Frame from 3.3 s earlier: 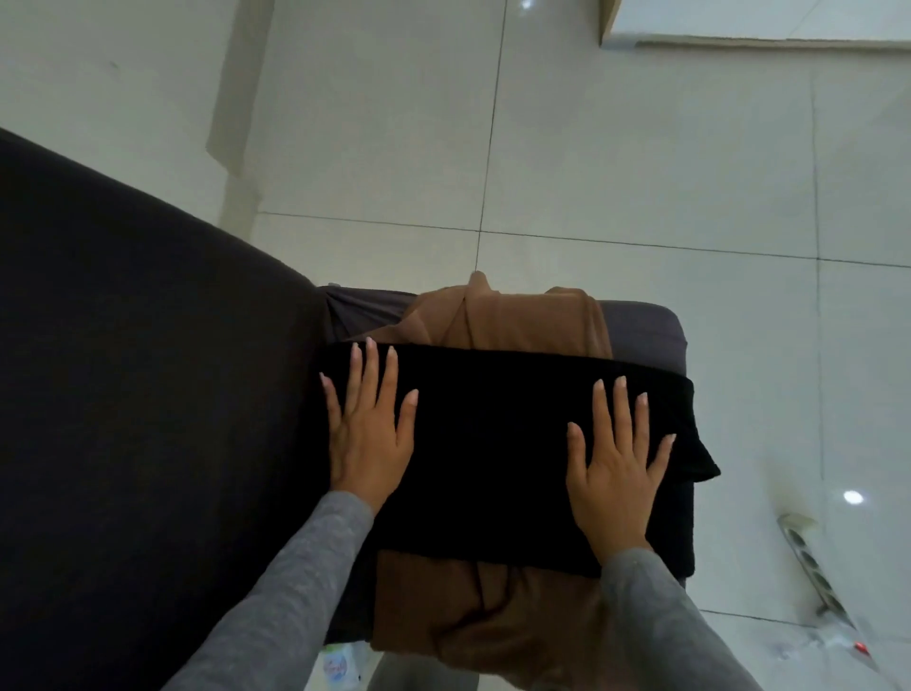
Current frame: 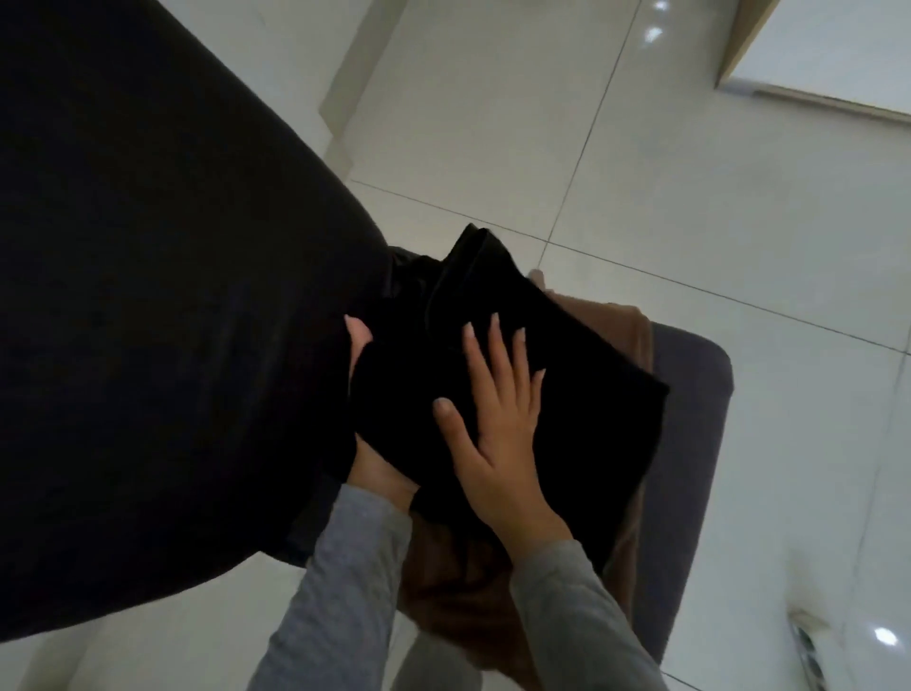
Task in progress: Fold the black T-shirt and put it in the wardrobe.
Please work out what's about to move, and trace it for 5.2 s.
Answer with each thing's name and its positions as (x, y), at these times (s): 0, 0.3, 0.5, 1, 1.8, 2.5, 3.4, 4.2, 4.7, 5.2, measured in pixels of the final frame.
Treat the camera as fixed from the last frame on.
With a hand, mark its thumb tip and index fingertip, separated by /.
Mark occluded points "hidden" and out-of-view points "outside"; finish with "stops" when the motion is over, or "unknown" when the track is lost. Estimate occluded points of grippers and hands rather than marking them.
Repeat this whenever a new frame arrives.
black T-shirt with white print: (520, 413) (485, 431) (477, 422) (501, 441) (487, 429) (478, 425) (391, 416) hidden hidden hidden
right hand: (443, 390)/(472, 320) (450, 386)/(440, 353) (521, 379)/(514, 348) (594, 372)/(580, 358) (525, 409)/(551, 374) (530, 438)/(568, 401) (383, 551)/(378, 528) unknown

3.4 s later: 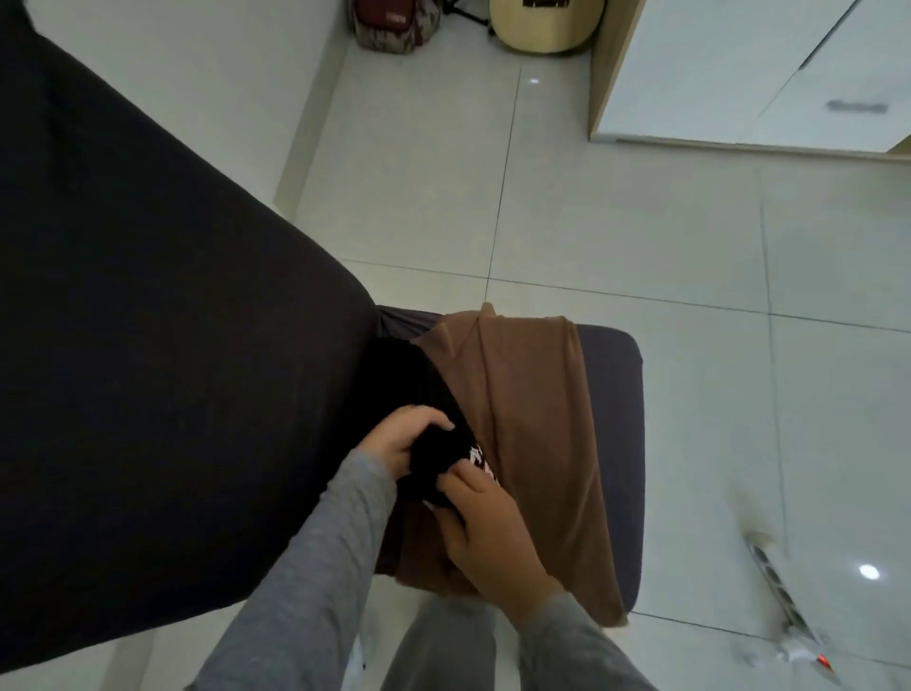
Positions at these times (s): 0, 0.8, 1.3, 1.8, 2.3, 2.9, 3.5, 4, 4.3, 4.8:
black T-shirt with white print: (416, 420) outside hidden hidden outside outside outside outside outside outside
right hand: (436, 501)/(428, 492) outside unknown

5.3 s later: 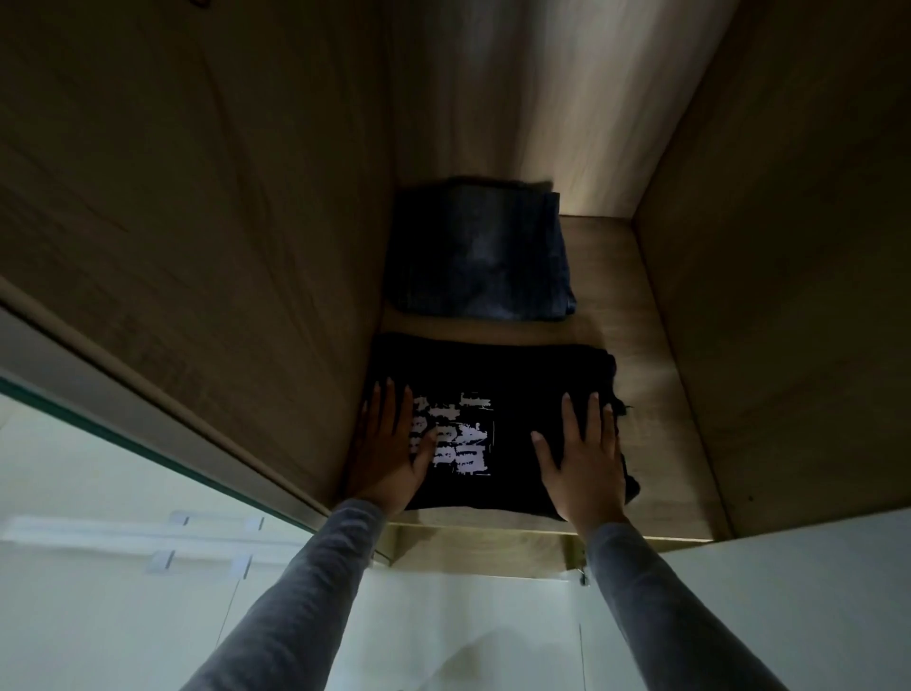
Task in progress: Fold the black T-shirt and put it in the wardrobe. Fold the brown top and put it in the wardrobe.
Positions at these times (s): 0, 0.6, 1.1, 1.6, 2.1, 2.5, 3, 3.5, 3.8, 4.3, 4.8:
left hand: (433, 429)/(405, 391) (431, 446)/(426, 396) outside/(266, 524) unknown
right hand: (537, 431)/(569, 393) (542, 460)/(558, 416) (486, 558)/(502, 462) unknown

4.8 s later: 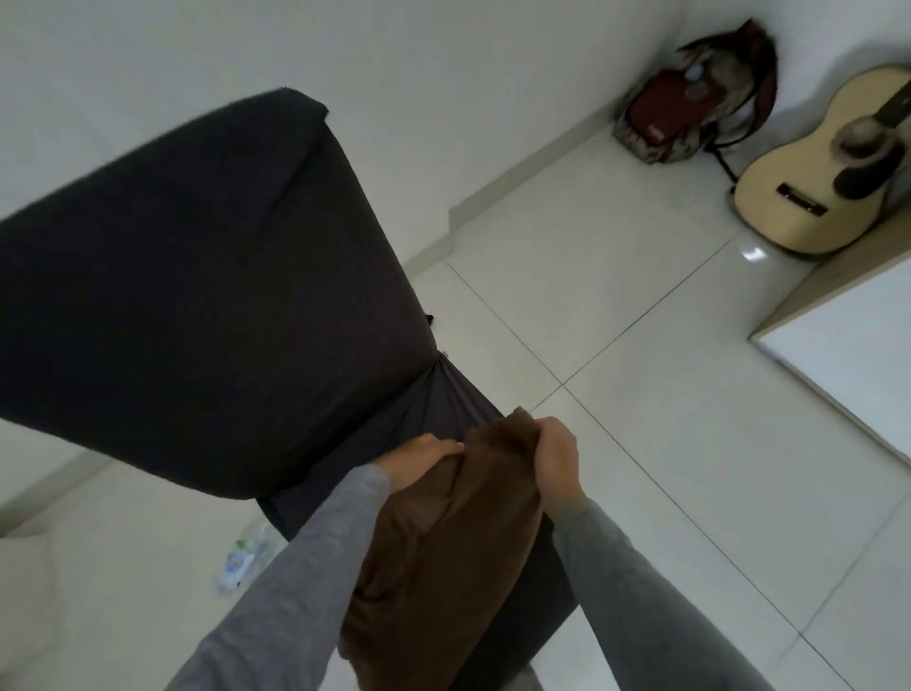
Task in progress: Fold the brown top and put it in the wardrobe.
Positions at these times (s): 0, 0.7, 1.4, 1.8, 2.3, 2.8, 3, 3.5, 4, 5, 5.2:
brown top: (448, 556) outside hidden hidden hidden hidden hidden hidden hidden hidden hidden
left hand: (469, 446)/(459, 463) (48, 452)/(121, 479) unknown
right hand: (540, 427)/(522, 434) (88, 556)/(288, 562) unknown

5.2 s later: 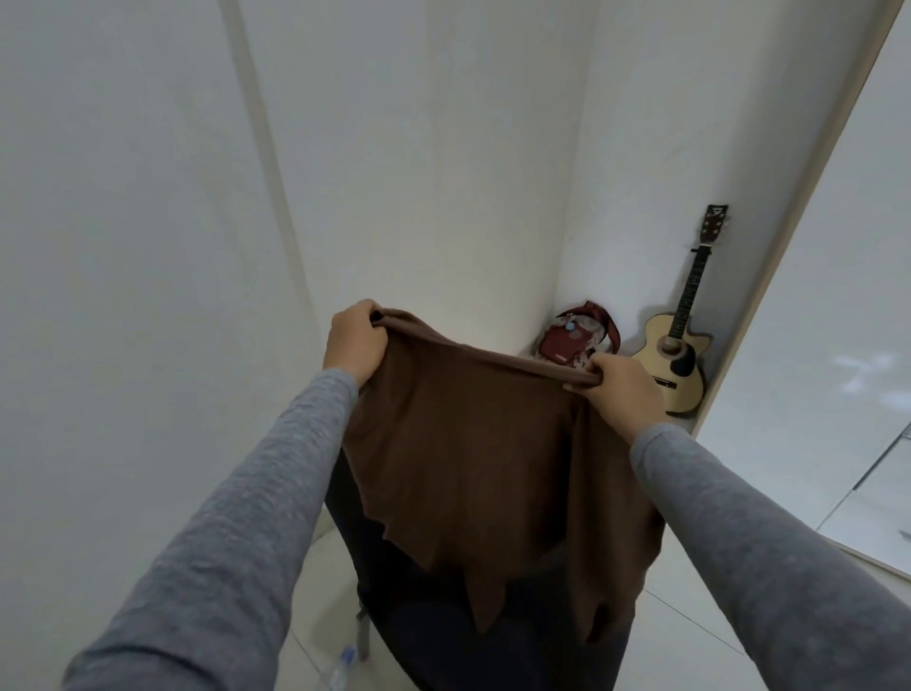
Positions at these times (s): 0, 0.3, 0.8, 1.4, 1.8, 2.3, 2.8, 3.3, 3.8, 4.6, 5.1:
brown top: (491, 470) (495, 442) (491, 451) (482, 516) (495, 511) (541, 478) (543, 520) (492, 517) (554, 461) (588, 492) (827, 643)
left hand: (369, 327)/(384, 322) (361, 303)/(377, 297) (320, 294)/(333, 298) (383, 330)/(397, 317) (531, 338)/(535, 330) (574, 503)/(533, 454) (509, 373)/(513, 386) (502, 422)/(496, 411) (465, 458)/(477, 459) (416, 492)/(424, 484) outside
right hand: (567, 382)/(586, 387) (625, 402)/(616, 400) (634, 388)/(624, 394) (604, 488)/(604, 487) (492, 379)/(489, 362) (556, 320)/(550, 333) (601, 400)/(609, 350) (540, 335)/(539, 353) (601, 288)/(587, 292) (656, 361)/(652, 368) (804, 414)/(809, 429)

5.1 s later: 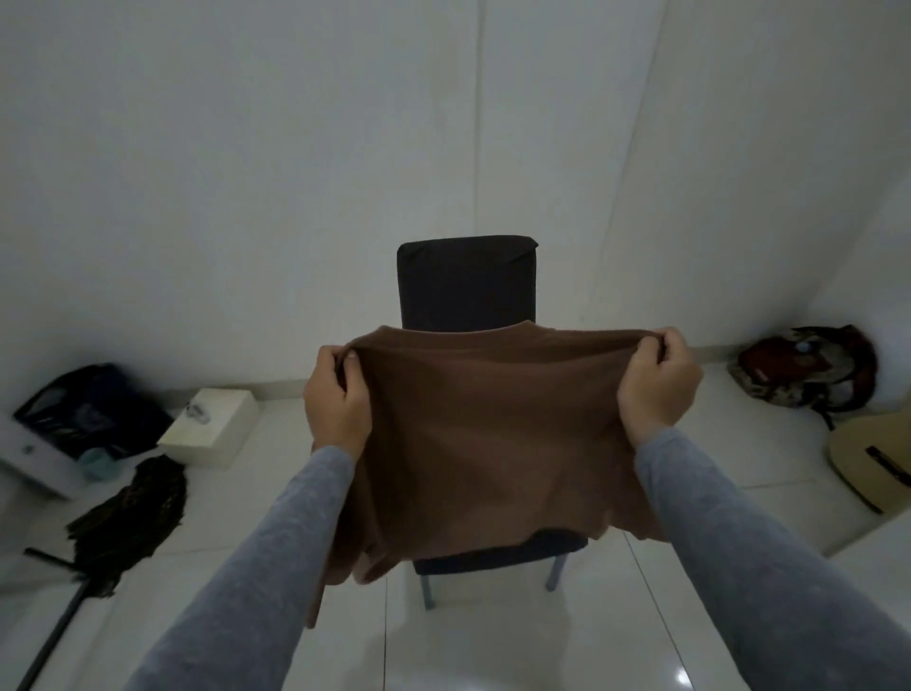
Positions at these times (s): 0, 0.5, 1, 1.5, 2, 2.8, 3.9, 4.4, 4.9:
brown top: (491, 442) (512, 511) (496, 428) (491, 428) (490, 443) (480, 454) (477, 471) (477, 469) (495, 458)
left hand: (348, 353)/(357, 366) (401, 411)/(403, 423) (415, 377)/(419, 385) (423, 392)/(421, 397) (429, 402)/(424, 408) (424, 409)/(423, 413) (399, 424)/(402, 431) (408, 410)/(411, 419) (431, 396)/(434, 401)
right hand: (654, 342)/(641, 351) (644, 397)/(638, 410) (588, 372)/(584, 372) (553, 378)/(547, 379) (544, 397)/(540, 398) (477, 461)/(491, 461) unknown

